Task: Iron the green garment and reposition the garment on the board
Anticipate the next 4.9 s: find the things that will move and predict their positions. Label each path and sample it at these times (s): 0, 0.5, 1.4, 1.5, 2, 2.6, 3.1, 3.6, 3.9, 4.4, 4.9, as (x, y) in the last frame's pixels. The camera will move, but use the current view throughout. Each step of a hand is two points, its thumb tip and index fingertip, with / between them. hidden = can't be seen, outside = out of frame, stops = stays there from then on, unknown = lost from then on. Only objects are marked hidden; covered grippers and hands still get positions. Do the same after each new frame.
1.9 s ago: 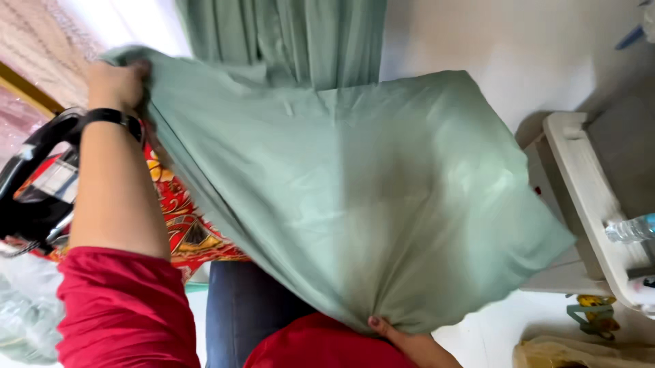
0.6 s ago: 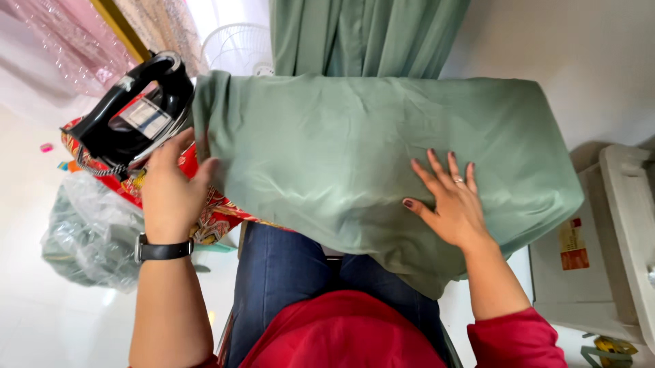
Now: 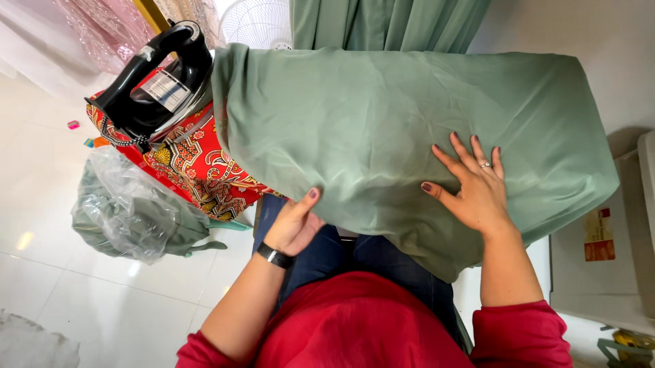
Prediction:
black and chrome clothes iron: (159, 85) (159, 85) (179, 82) (178, 76) (236, 19) (310, 81) (333, 78) (419, 124) (336, 115) (368, 113) (380, 104)
green garment: (409, 143) (409, 149) (404, 148) (403, 148) (414, 149) (423, 158) stops
left hand: (313, 201)/(322, 190) (287, 262)/(300, 240) (183, 56)/(143, 63) (178, 50)/(140, 56) outside/(168, 6) (328, 66)/(290, 56) (372, 42)/(332, 43) (472, 101)/(415, 102) (377, 91)/(330, 97) (397, 75)/(381, 67) (251, 72)/(232, 86)
right hand: (425, 188)/(434, 148) (424, 188)/(433, 150) (453, 177)/(441, 167) (463, 180)/(458, 162) (480, 123)/(490, 93) (494, 120)/(507, 96) (498, 120)/(506, 99) (497, 122)/(503, 102) (497, 124)/(503, 103) (461, 114)/(469, 79) (393, 70)/(371, 71)

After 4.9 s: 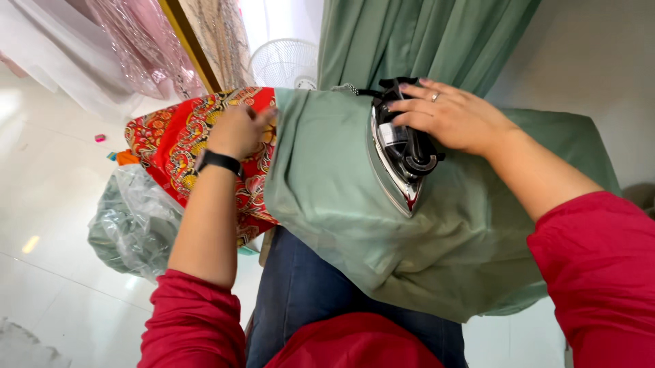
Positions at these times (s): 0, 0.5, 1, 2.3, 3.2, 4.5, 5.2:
black and chrome clothes iron: (402, 148) (400, 139) (368, 149) (432, 152) (376, 136) (347, 171) (276, 134)
green garment: (435, 199) (431, 196) (412, 192) (415, 193) (397, 181) (365, 201) (392, 192)
left hand: (282, 110)/(262, 121) (271, 107)/(266, 112) (258, 142)/(256, 116) (279, 77)/(277, 87) (238, 131)/(224, 107) (222, 140)/(217, 118) (189, 124)/(184, 114)
right hand: (418, 119)/(397, 118) (394, 134)/(405, 112) (354, 140)/(363, 123) (424, 126)/(447, 124) (358, 117)/(372, 106) (330, 162)/(351, 151) (247, 117)/(277, 106)

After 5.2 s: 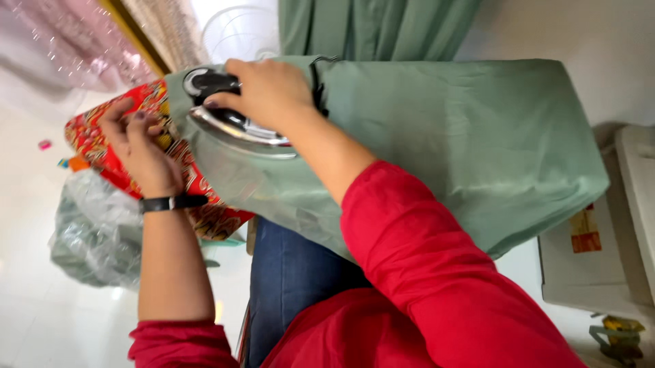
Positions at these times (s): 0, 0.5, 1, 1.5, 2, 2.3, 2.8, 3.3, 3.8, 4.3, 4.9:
black and chrome clothes iron: (244, 118) (393, 128) (437, 96) (355, 87) (390, 157) (462, 122) (413, 138) (314, 157) (295, 157) (454, 118) (460, 110)
left hand: (141, 118)/(132, 107) (263, 150)/(253, 119) (266, 151)/(253, 117) (262, 145)/(251, 115) (252, 138)/(246, 123) (247, 134)/(242, 126) (224, 121)/(223, 121) (170, 107)/(192, 113) (217, 121)/(220, 109) (256, 144)/(242, 116) (191, 205)/(188, 211)
right hand: (207, 102)/(239, 86) (374, 106)/(395, 97) (423, 59)/(454, 67) (330, 57)/(358, 51) (369, 154)/(394, 136) (442, 99)/(473, 95) (394, 136)/(418, 117) (302, 161)/(322, 134) (276, 158)/(297, 136) (436, 92)/(465, 90) (444, 79)/(480, 84)

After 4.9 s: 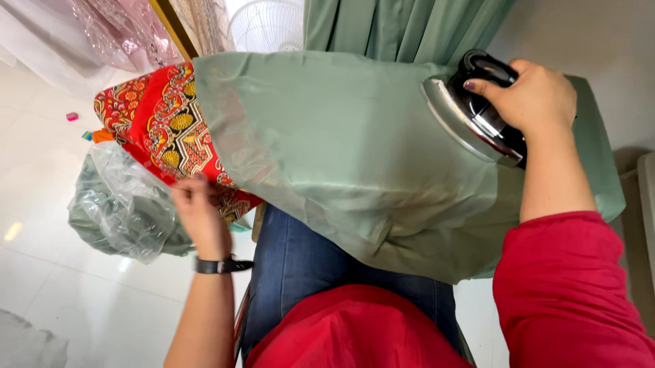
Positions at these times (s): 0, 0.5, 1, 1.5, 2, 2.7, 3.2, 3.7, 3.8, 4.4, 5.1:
black and chrome clothes iron: (479, 112) (477, 126) (482, 135) (550, 114) (473, 148) (400, 79) (422, 147) (430, 144) (431, 144) (442, 142) (442, 142)
green garment: (399, 158) (423, 166) (411, 151) (346, 137) (341, 137) (364, 168) stops
left hand: (206, 179)/(203, 184) (297, 159)/(320, 166) (290, 71)/(278, 75) (129, 81)/(115, 74) (124, 115)/(86, 90) (325, 158)/(317, 130) (386, 177)/(361, 147) (383, 124)/(379, 123) (377, 118)/(376, 117) (325, 82)/(321, 77) (308, 108)/(312, 89)
right hand: (467, 80)/(503, 89) (459, 105)/(488, 102) (469, 119)/(500, 114) (562, 96)/(597, 92) (465, 147)/(494, 127) (380, 54)/(413, 51) (402, 140)/(431, 124) (403, 137)/(432, 123) (402, 137)/(431, 123) (387, 184)/(408, 147) (328, 247)/(334, 234)

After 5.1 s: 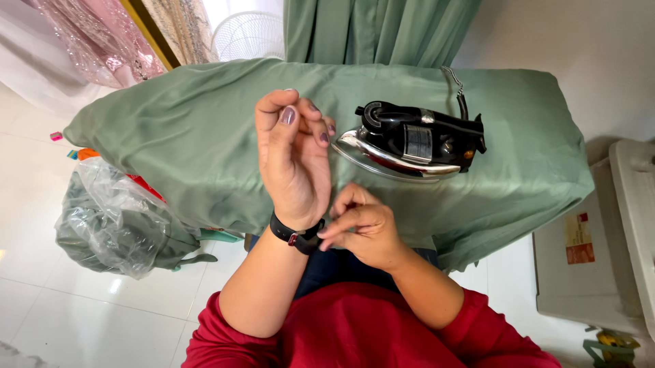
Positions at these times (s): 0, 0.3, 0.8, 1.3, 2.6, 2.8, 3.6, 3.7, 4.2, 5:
black and chrome clothes iron: (411, 141) (411, 141) (411, 141) (375, 131) (474, 100) (442, 110) (303, 103) (313, 117) (433, 107) (315, 102)
left hand: (289, 114)/(292, 96) (298, 129)/(291, 105) (304, 146)/(290, 123) (237, 113)/(234, 106) (253, 124)/(249, 116) stops
right hand: (317, 245)/(323, 233) (317, 230)/(322, 220) (315, 236)/(324, 209) (362, 126)/(383, 114) (456, 76)/(483, 74) (430, 97)/(452, 90) (278, 84)/(312, 83) (286, 107)/(314, 98) (419, 81)/(445, 85) (305, 97)/(339, 85)

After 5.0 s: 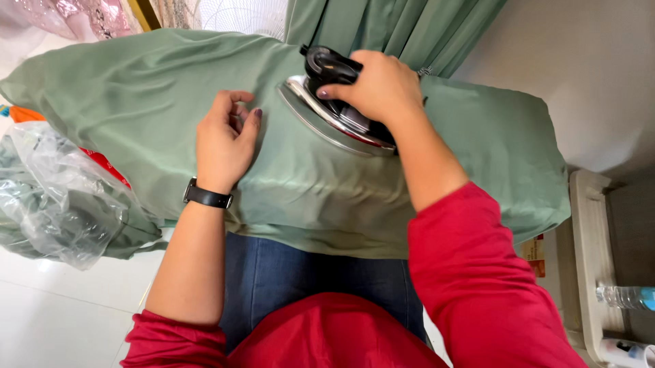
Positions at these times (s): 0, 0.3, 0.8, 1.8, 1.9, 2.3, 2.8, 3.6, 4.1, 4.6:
black and chrome clothes iron: (340, 105) (322, 65) (343, 112) (339, 118) (334, 121) (350, 119) (333, 119) (464, 148) (388, 77) (300, 82)
left hand: (255, 114)/(250, 102) (254, 112)/(249, 101) (246, 113)/(242, 102) (251, 112)/(247, 100) (250, 108)/(246, 96) (379, 93)/(390, 91) (361, 50)/(327, 70) (522, 79)/(476, 114) (404, 4)/(382, 24) (327, 22)/(303, 41)
right hand: (317, 93)/(355, 85) (296, 41)/(333, 38) (319, 105)/(345, 89) (340, 68)/(368, 88) (333, 70)/(356, 84) (453, 109)/(453, 93) (514, 157)/(522, 148) (533, 160)/(530, 147) (408, 221)/(418, 199) (402, 214)/(405, 200)

